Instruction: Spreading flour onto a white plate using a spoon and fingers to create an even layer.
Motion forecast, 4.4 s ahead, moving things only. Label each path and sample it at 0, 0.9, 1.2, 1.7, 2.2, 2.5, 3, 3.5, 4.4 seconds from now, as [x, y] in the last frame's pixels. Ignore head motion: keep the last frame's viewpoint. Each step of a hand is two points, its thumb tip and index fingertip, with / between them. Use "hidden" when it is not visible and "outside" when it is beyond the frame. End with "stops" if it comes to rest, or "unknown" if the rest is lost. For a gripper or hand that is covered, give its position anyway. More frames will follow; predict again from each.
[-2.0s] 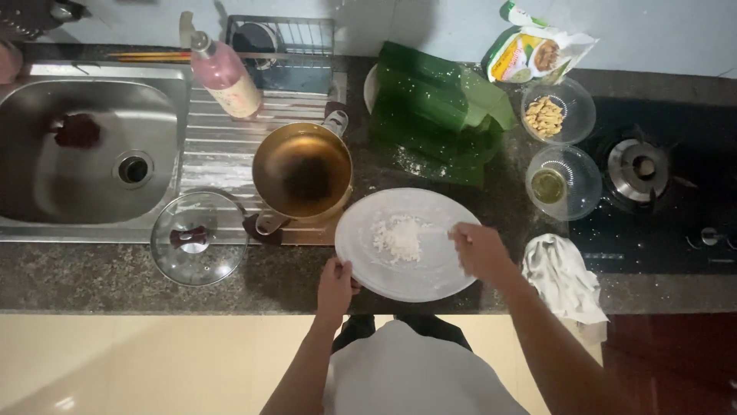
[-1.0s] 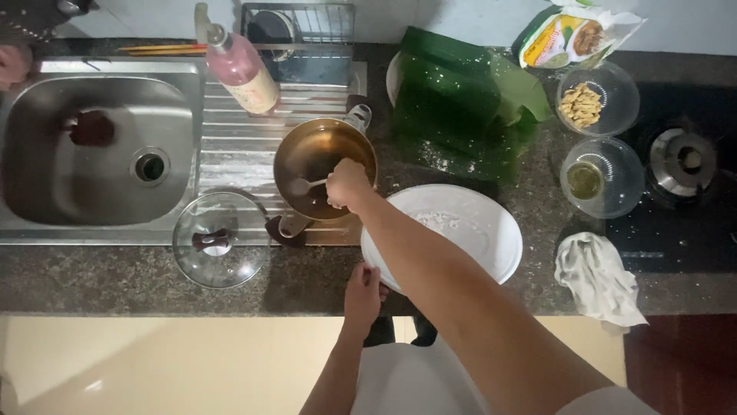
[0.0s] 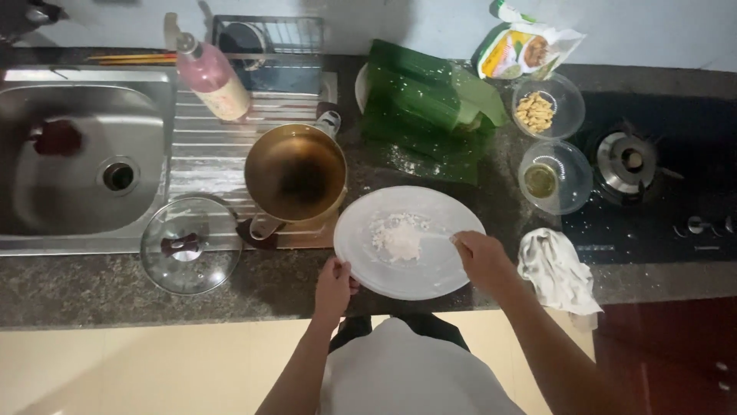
white plastic spoon: [431, 236] [269, 181] [238, 167] [428, 236] [480, 243] [467, 231] [430, 238] [441, 252] [428, 223]
left hand: [348, 263]/[348, 263] [357, 275]/[358, 277] [357, 274]/[358, 276] [356, 272]/[353, 270] [358, 274]/[357, 274] [356, 277]/[355, 275] [350, 270]/[351, 269] [348, 268]/[351, 270] [344, 258]/[342, 254]
right hand: [455, 241]/[452, 237] [314, 181]/[315, 189] [321, 172]/[321, 185] [454, 230]/[452, 245] [486, 250]/[490, 243] [452, 244]/[466, 227] [473, 230]/[482, 227] [485, 269]/[483, 259] [381, 251]/[372, 234]

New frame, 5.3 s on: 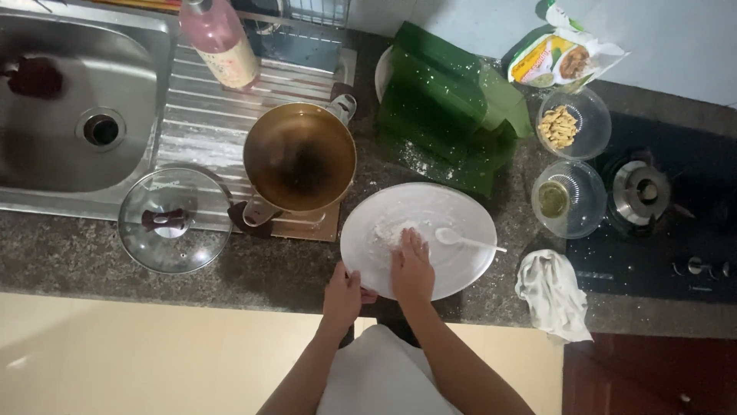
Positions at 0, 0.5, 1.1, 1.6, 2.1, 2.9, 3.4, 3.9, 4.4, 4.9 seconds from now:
left hand: [363, 270]/[354, 259] [351, 267]/[348, 256] [347, 263]/[345, 255] [346, 264]/[342, 253] [352, 267]/[345, 257] [357, 268]/[349, 258] stops
right hand: [395, 254]/[407, 233] [399, 250]/[390, 231] [420, 270]/[396, 251] [422, 260]/[412, 246] [392, 258]/[406, 229] [410, 246]/[411, 238] [422, 261]/[428, 237] [408, 258]/[421, 239] [426, 245]/[420, 242] [423, 252]/[424, 230]

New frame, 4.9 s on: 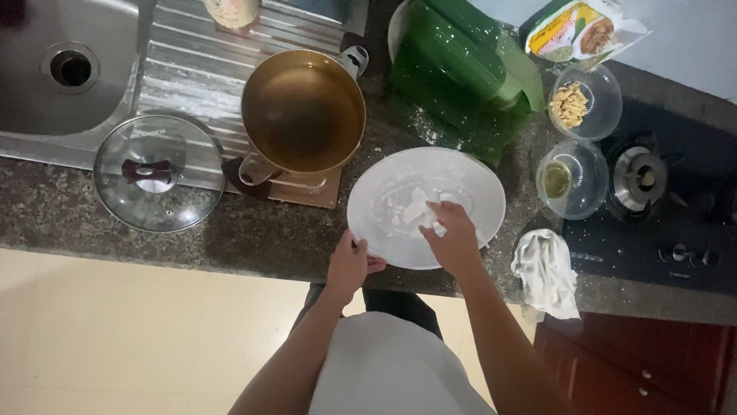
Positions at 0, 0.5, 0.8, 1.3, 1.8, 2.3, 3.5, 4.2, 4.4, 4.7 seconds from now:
white oval plate: [426, 207] [421, 208] [423, 207] [427, 213] [429, 217] [429, 217] [437, 216] stops
left hand: [361, 238]/[352, 231] [362, 237]/[352, 232] [362, 235]/[356, 233] [368, 241]/[365, 240] [373, 249]/[369, 246] [374, 250]/[372, 248] [376, 246]/[363, 236] stops
right hand: [427, 225]/[429, 202] [414, 232]/[415, 202] [422, 227]/[416, 212] [444, 230]/[441, 218] [483, 251]/[470, 229] [498, 265]/[481, 242] [457, 242]/[466, 216] [445, 250]/[462, 226] [444, 250]/[460, 226] [439, 250]/[456, 227]

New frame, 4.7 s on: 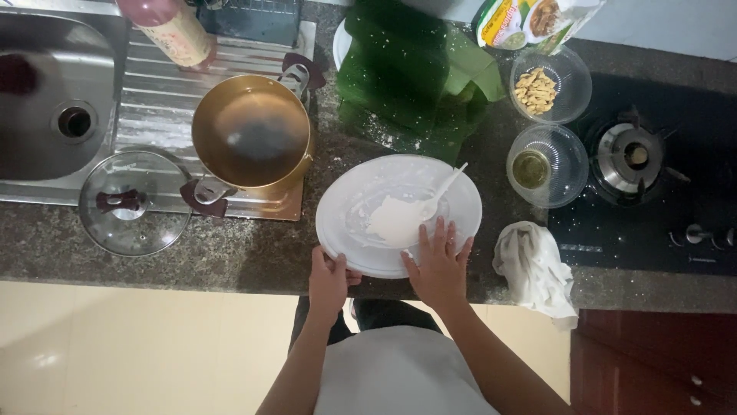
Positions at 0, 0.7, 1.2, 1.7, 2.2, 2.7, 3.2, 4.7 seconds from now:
white plastic spoon: [442, 191] [442, 191] [442, 191] [442, 191] [442, 191] [442, 191] [478, 207] [457, 216]
white oval plate: [398, 216] [399, 215] [400, 215] [402, 217] [403, 218] [406, 218] [403, 218] [411, 228]
left hand: [338, 255]/[330, 248] [339, 255]/[331, 246] [337, 256]/[332, 248] [340, 256]/[336, 246] [350, 259]/[336, 251] [353, 244]/[338, 239] [341, 242]/[329, 238] [341, 242]/[342, 230]
right hand: [403, 252]/[422, 227] [366, 252]/[380, 229] [382, 233]/[388, 212] [387, 240]/[382, 233] [407, 241]/[428, 224] [363, 247]/[382, 227] [437, 222]/[434, 199] [396, 236]/[389, 219]

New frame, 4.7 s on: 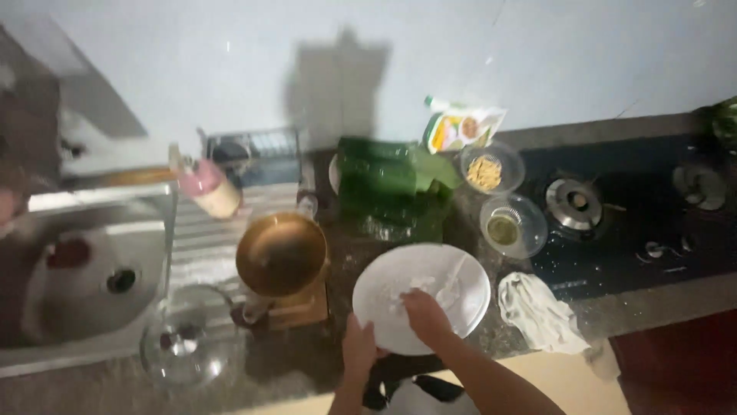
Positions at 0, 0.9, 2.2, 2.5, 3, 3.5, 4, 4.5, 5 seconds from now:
white oval plate: [421, 297] [425, 294] [419, 290] [408, 290] [422, 293] [427, 303] [420, 302] stops
left hand: [368, 322]/[366, 313] [374, 317]/[368, 312] [377, 328]/[371, 311] [380, 323]/[369, 303] [381, 332]/[376, 312] [374, 326]/[368, 315] [368, 333]/[359, 326] stops
right hand: [412, 311]/[402, 297] [406, 297]/[398, 295] [380, 328]/[387, 309] [386, 320]/[388, 307] [381, 320]/[384, 300] [405, 317]/[397, 304] [421, 297]/[426, 281] [413, 324]/[408, 302] [399, 312]/[401, 289]

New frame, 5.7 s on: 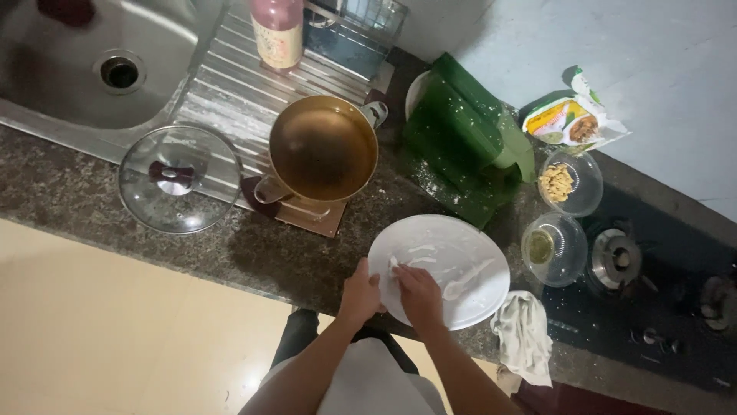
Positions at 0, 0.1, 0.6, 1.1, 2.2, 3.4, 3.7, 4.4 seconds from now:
left hand: [374, 273]/[363, 262] [373, 271]/[363, 261] [375, 268]/[366, 257] [376, 268]/[367, 257] [380, 270]/[369, 260] [382, 267]/[376, 264] [388, 263]/[376, 260] [392, 269]/[379, 264]
right hand: [400, 278]/[396, 270] [415, 278]/[412, 269] [416, 287]/[415, 260] [423, 278]/[421, 270] [471, 276]/[465, 257] [457, 260]/[456, 247] [459, 267]/[457, 250] [490, 272]/[490, 271]

